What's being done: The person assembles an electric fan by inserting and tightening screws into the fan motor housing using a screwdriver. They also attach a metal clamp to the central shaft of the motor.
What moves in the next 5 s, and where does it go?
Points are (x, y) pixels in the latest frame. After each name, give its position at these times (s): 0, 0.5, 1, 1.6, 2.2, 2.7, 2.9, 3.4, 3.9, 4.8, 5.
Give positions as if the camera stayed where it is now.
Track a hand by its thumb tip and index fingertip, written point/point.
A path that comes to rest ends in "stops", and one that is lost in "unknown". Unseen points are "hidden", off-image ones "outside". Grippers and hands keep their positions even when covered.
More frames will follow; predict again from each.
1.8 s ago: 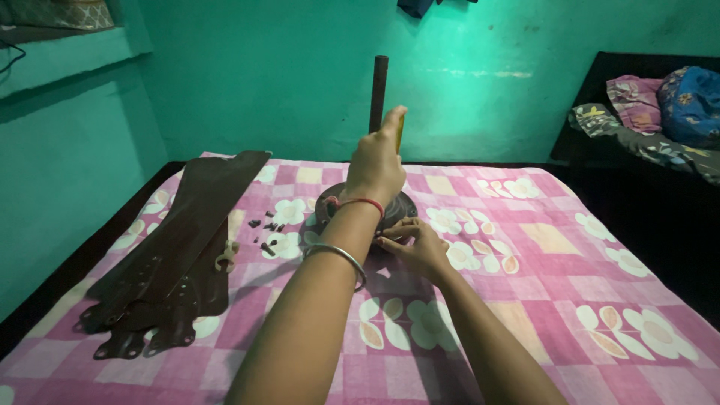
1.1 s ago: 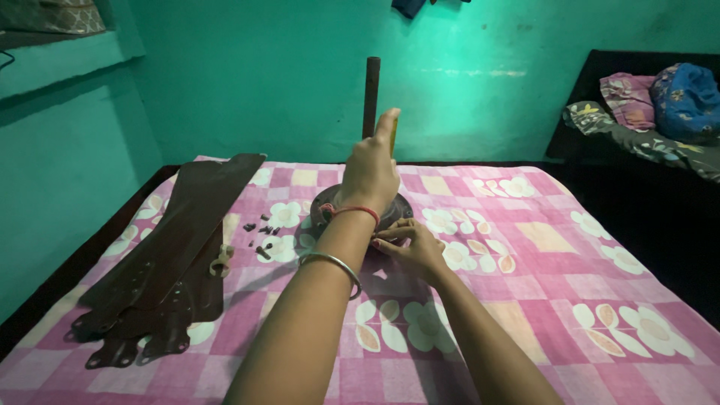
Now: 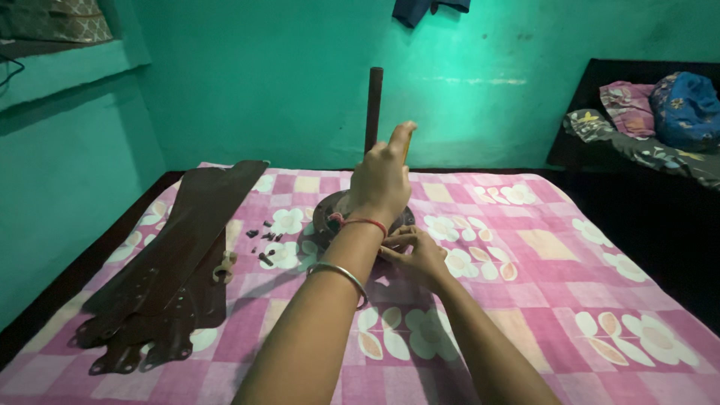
yellow-handled screwdriver: (406, 149) (395, 144) (394, 153) (400, 148) (412, 145) (408, 146) (407, 149) (386, 155) (412, 161) (399, 160) (397, 160)
left hand: (404, 165)/(410, 121) (400, 160)/(395, 117) (403, 166)/(396, 123) (406, 163)/(407, 117) (412, 165)/(414, 122) (407, 167)/(410, 122) (406, 170)/(410, 123) (397, 170)/(390, 121) (414, 172)/(419, 128) (406, 174)/(406, 127) (407, 172)/(404, 125)
right hand: (380, 252)/(386, 245) (380, 251)/(385, 244) (381, 251)/(382, 242) (383, 255)/(385, 244) (382, 263)/(384, 240) (393, 261)/(389, 249) (391, 258)/(388, 250) (393, 266)/(383, 242) (386, 265)/(383, 256) (393, 262)/(384, 245) (392, 261)/(385, 244)

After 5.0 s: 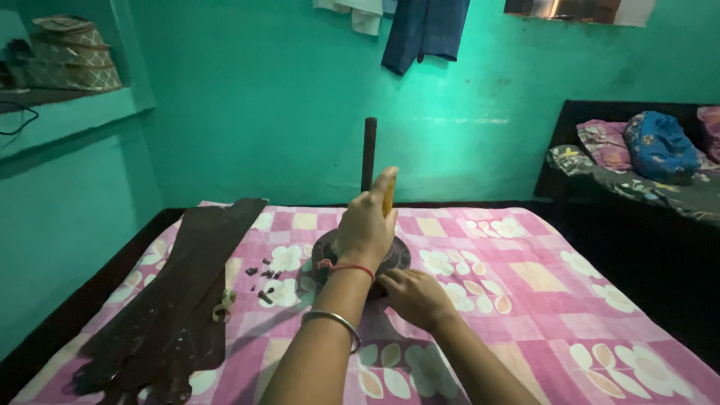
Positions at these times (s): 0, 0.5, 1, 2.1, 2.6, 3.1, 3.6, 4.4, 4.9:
left hand: (398, 210)/(394, 167) (397, 206)/(395, 162) (394, 208)/(391, 162) (383, 208)/(386, 158) (398, 198)/(388, 160) (394, 201)/(388, 163) (391, 202)/(386, 164) (393, 211)/(386, 165) (391, 208)/(385, 164)
right hand: (387, 295)/(379, 279) (380, 300)/(380, 282) (386, 296)/(383, 282) (374, 281)/(376, 272) stops

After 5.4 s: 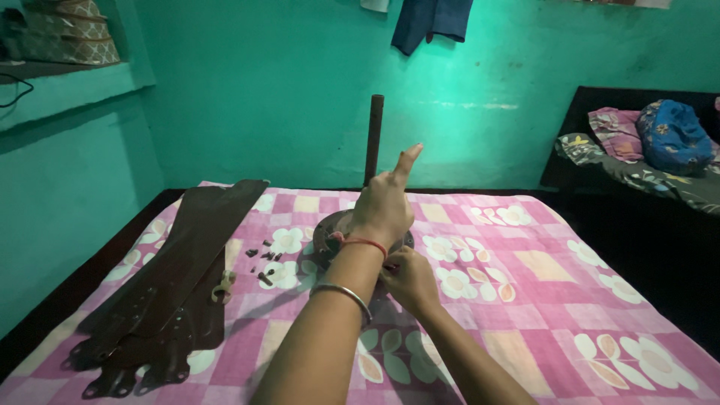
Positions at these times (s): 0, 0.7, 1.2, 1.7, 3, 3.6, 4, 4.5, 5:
yellow-handled screwdriver: (398, 175) (405, 175) (412, 174) (408, 176) (304, 189) (279, 232) (261, 262) stops
left hand: (399, 193)/(414, 140) (410, 187)/(407, 150) (415, 194)/(406, 148) (412, 191)/(409, 150) (312, 179)/(277, 151) (284, 248)/(291, 240) (313, 256)/(320, 244) (335, 272)/(340, 258) (323, 262)/(330, 253)
right hand: (380, 268)/(383, 263) (380, 269)/(383, 263) (377, 274)/(387, 270) (378, 270)/(379, 259) (377, 289)/(373, 257) (369, 287)/(367, 257) (374, 280)/(365, 259) (399, 273)/(397, 259) (393, 277)/(387, 258)

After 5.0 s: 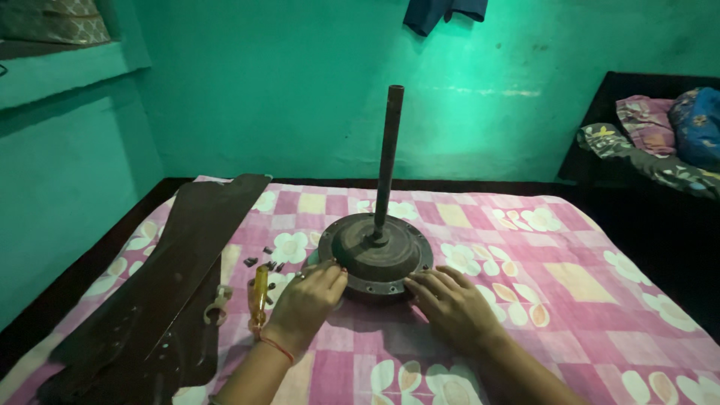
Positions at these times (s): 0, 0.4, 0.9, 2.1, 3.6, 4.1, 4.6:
left hand: (333, 285)/(341, 274) (354, 291)/(357, 284) (333, 298)/(337, 274) (363, 316)/(370, 299) (339, 297)/(344, 280) (372, 312)/(375, 291) (347, 295)/(347, 289)
right hand: (414, 303)/(407, 280) (424, 289)/(419, 275) (415, 303)/(409, 283) (433, 287)/(432, 257) (424, 308)/(429, 301) (432, 280)/(430, 262) (419, 305)/(414, 283)

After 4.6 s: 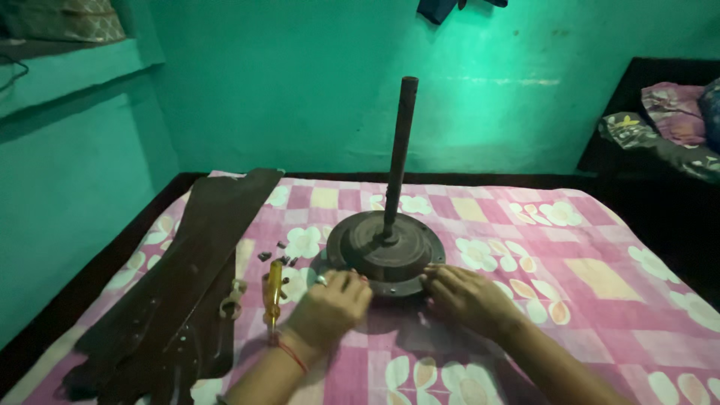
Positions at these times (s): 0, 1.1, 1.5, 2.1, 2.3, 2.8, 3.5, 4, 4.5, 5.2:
small beige ring clamp: (232, 301) (232, 301) (232, 301) (232, 301) (232, 301) (232, 301) (230, 283) (230, 267) (211, 256) (224, 250)
left hand: (357, 290)/(357, 284) (390, 270)/(379, 253) (388, 229)/(383, 222) (389, 232)/(387, 217) (347, 229)/(340, 218) (227, 251)/(219, 256) (214, 274)/(220, 272) (224, 264)/(224, 266) (191, 230)/(212, 247) (214, 239)/(218, 240)
right hand: (430, 300)/(425, 278) (454, 275)/(435, 254) (404, 212)/(400, 195) (392, 211)/(389, 201) (391, 220)/(409, 206) (295, 278)/(264, 257) (274, 277)/(263, 256) (262, 275)/(265, 279) (270, 276)/(258, 276) (272, 262)/(267, 255)

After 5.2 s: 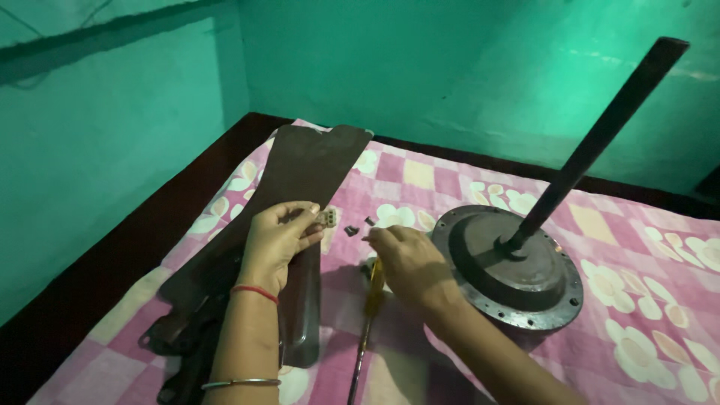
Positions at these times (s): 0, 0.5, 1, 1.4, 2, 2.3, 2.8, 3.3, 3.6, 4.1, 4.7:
small beige ring clamp: (318, 219) (313, 216) (320, 221) (374, 219) (521, 248) (520, 238) (523, 232) (528, 236) (526, 234) (528, 236) (521, 240)
left hand: (315, 207)/(317, 208) (317, 218)/(315, 206) (331, 227)/(326, 215) (389, 223)/(381, 205) (535, 259)/(523, 237) (530, 247)/(516, 224) (522, 242)/(517, 225) (525, 244)/(521, 230) (522, 242)/(516, 230) (522, 244)/(519, 230) (523, 247)/(520, 236)
right hand: (379, 250)/(373, 240) (440, 266)/(436, 253) (512, 276)/(510, 265) (542, 286)/(545, 279) (558, 275)/(558, 264) (561, 274)/(565, 262) (538, 270)/(537, 256) (527, 269)/(528, 254) (530, 267)/(529, 252) (530, 264)/(529, 249) (531, 261)/(541, 232)

